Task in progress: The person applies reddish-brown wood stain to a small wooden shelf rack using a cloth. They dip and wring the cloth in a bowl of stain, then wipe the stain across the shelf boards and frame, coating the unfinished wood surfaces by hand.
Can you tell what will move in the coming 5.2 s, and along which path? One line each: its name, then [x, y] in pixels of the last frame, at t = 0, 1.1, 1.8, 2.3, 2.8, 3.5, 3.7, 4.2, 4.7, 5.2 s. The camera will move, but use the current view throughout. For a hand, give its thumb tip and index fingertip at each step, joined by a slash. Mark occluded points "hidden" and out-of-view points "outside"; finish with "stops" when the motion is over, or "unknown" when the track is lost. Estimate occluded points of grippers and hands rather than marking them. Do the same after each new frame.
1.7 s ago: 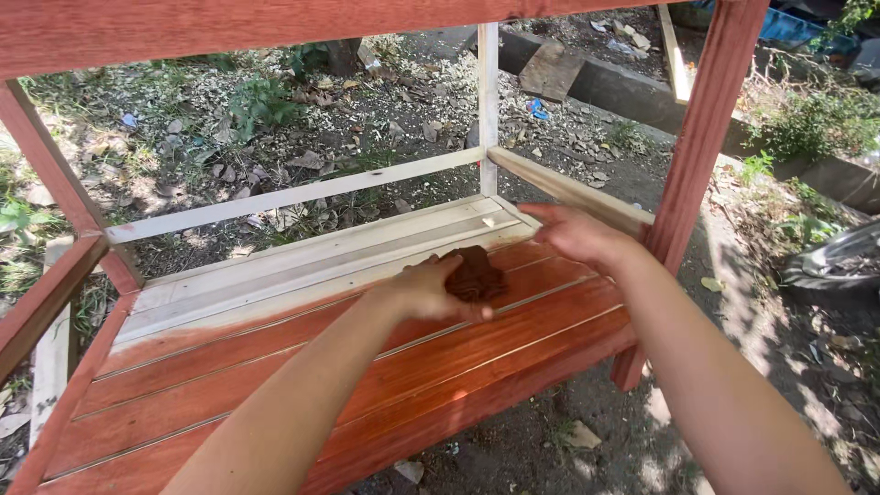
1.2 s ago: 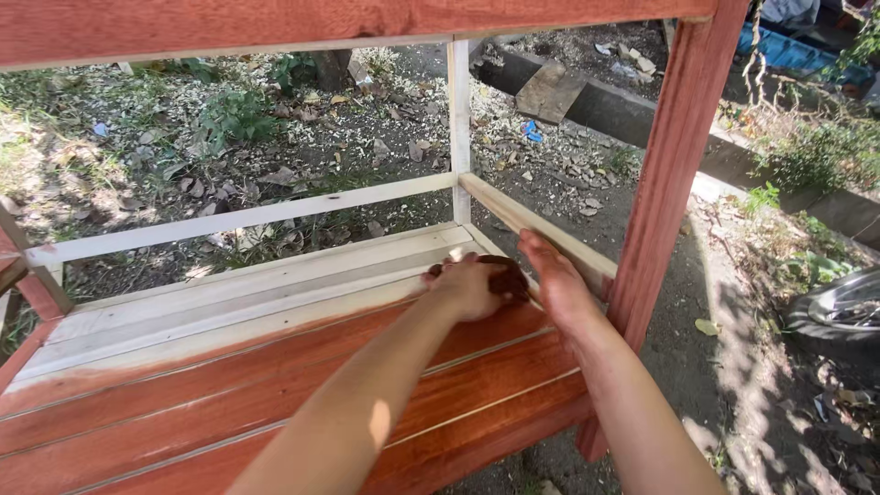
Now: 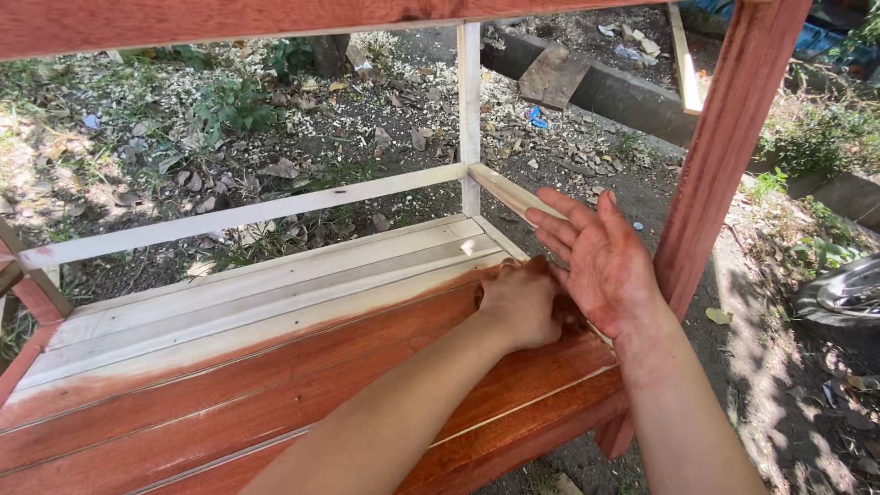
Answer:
stain-soaked reddish-brown cloth: [550, 300] [504, 257] [445, 281] [381, 279] [484, 263] [267, 312] [47, 383] [376, 293] [110, 358] [439, 276]
left hand: [565, 322]/[563, 300] [501, 268]/[510, 248] [439, 288]/[454, 276] [388, 290]/[402, 276] [485, 268]/[479, 259] [267, 319]/[291, 304] [100, 370]/[106, 352] [364, 300]/[372, 291] [110, 363]/[110, 356] [431, 284]/[437, 272]
right hand: [611, 191]/[543, 192] [643, 197]/[555, 190] [581, 182]/[504, 180] [556, 176]/[491, 181] [579, 174]/[510, 179] [484, 188]/[430, 197] [473, 198]/[428, 206] [404, 223]/[370, 233] [396, 238]/[367, 239] [434, 207]/[395, 211]

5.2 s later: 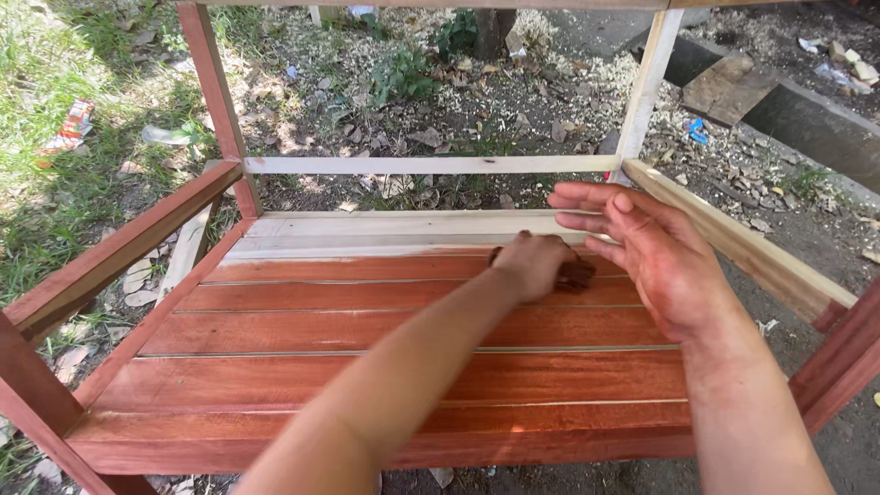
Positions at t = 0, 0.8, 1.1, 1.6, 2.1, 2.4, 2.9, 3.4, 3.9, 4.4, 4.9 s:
stain-soaked reddish-brown cloth: [569, 272] [632, 326] [649, 335] [507, 351] [671, 386] [336, 332] [656, 299] [392, 252] [597, 261] [475, 265] [289, 235]
left hand: [559, 278]/[567, 268] [633, 340]/[655, 324] [639, 349]/[659, 330] [514, 379]/[537, 375] [651, 406]/[687, 405] [332, 352]/[375, 332] [659, 304]/[689, 299] [401, 247]/[422, 244] [597, 268]/[605, 260] [472, 273]/[495, 272] [304, 230]/[291, 239]
right hand: [617, 196]/[566, 193] [729, 191]/[664, 186] [761, 190]/[681, 187] [635, 274]/[619, 248] [769, 251]/[709, 226] [617, 248]/[584, 226] [678, 234]/[642, 216] [635, 230]/[608, 205] [698, 209]/[670, 179] [610, 225]/[577, 213] [431, 270]/[429, 213]

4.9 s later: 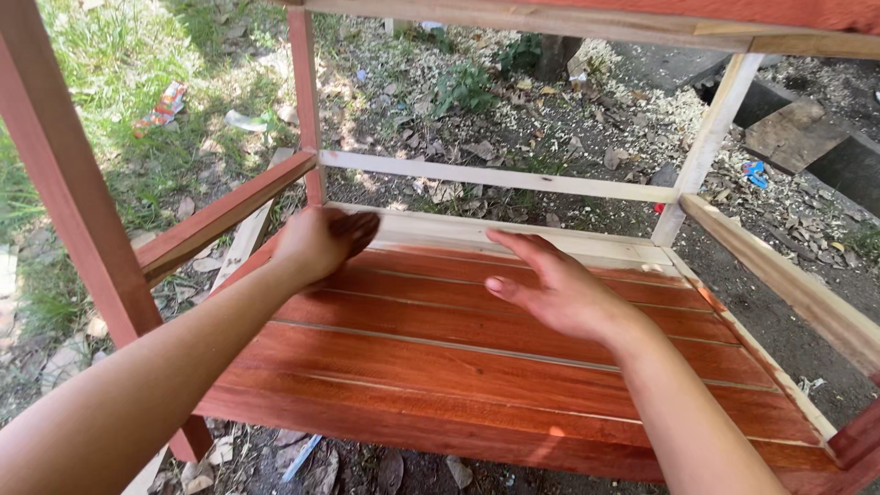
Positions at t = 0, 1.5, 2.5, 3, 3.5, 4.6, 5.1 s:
stain-soaked reddish-brown cloth: [352, 231] [589, 356] [382, 291] [505, 312] hidden [269, 372] [233, 391]
left hand: [366, 228]/[352, 235] [375, 227]/[366, 212] [344, 238]/[341, 218] [366, 235]/[362, 227] [316, 211]/[323, 203] [336, 211]/[325, 208] [325, 198]/[323, 197]
right hand: [487, 283]/[489, 229] [576, 387]/[553, 349] [391, 319]/[375, 305] [496, 338]/[479, 319] [288, 304]/[274, 289] [278, 414]/[246, 365] [253, 425]/[219, 365]

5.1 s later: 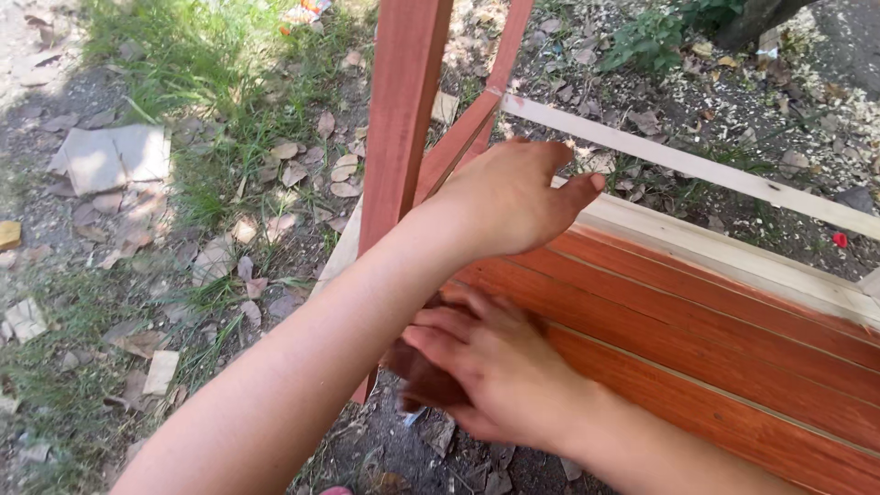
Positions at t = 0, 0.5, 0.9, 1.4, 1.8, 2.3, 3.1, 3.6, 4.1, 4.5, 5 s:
stain-soaked reddish-brown cloth: [429, 364] [417, 344] [767, 452] [527, 258] [582, 242] [478, 217] [477, 186] [478, 185] [502, 184] [532, 198] [468, 186]
left hand: [597, 176]/[557, 164] [594, 179]/[557, 170] [533, 237]/[506, 227] [473, 242]/[468, 207] [470, 259]/[464, 210] [489, 280]/[474, 228] [504, 292]/[482, 250] [502, 285]/[486, 234] [502, 282]/[498, 227] [508, 287]/[496, 237] [538, 287]/[520, 248]
right hand: [443, 404]/[420, 334] [395, 366]/[384, 309] [772, 491]/[717, 432] [527, 276]/[522, 243] [587, 264]/[574, 233] [481, 232]/[471, 211] [472, 199]/[467, 182] [483, 196]/[465, 184] [517, 198]/[496, 176] [534, 209]/[525, 195] [482, 200]/[459, 182]

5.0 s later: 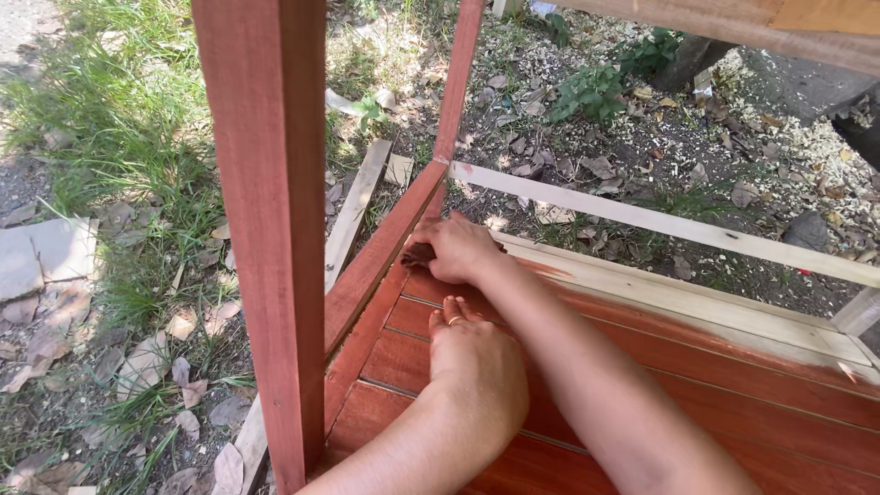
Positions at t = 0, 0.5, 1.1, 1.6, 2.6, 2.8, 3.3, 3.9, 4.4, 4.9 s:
stain-soaked reddish-brown cloth: [424, 253] [662, 332] [420, 253] [837, 344] [446, 221] [444, 242] [442, 247] [461, 230] [454, 226] [641, 289]
left hand: [501, 370]/[479, 324] [454, 365]/[435, 336] [458, 351]/[443, 302] [451, 336]/[447, 277] [469, 359]/[448, 311] [469, 352]/[448, 300] [467, 346]/[449, 286] [475, 351]/[453, 290] [485, 336]/[470, 294] [463, 351]/[449, 288]
right hand: [440, 267]/[414, 249] [682, 351]/[631, 322] [415, 260]/[418, 238] [798, 338]/[807, 322] [444, 230]/[439, 211] [451, 255]/[443, 235] [441, 252]/[438, 235] [464, 241]/[463, 228] [448, 230]/[447, 220] [630, 300]/[619, 283]

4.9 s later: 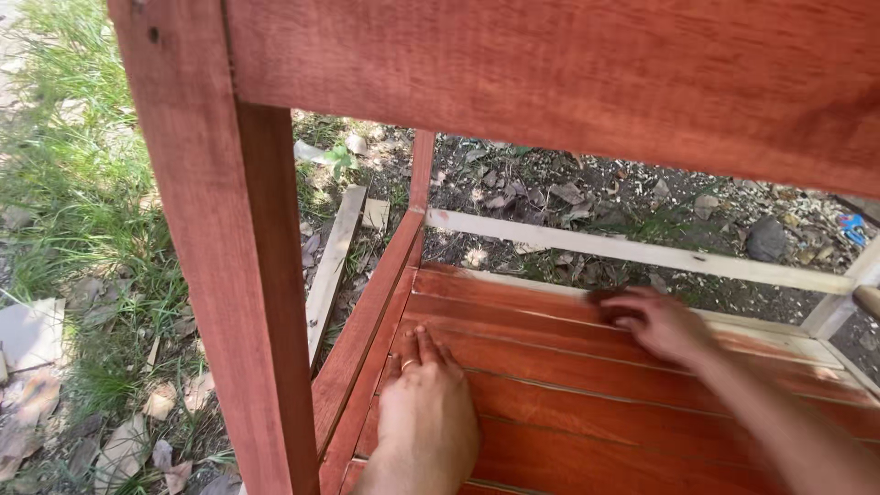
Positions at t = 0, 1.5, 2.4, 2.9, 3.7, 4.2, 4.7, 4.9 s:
stain-soaked reddish-brown cloth: [617, 307] [478, 291] [451, 279] [781, 336] [569, 322] [718, 323] [762, 334] [842, 368]
left hand: [451, 396]/[432, 332] [449, 382]/[427, 330] [431, 395]/[416, 334] [458, 376]/[432, 342] [554, 310]/[532, 307] [754, 335]/[712, 291] [764, 346]/[770, 326] [857, 383]/[856, 359]
right hand: [609, 318]/[596, 302] [483, 305]/[472, 293] [397, 281]/[403, 258] [761, 337]/[757, 316] [583, 295]/[565, 279] outside/[862, 344] outside outside

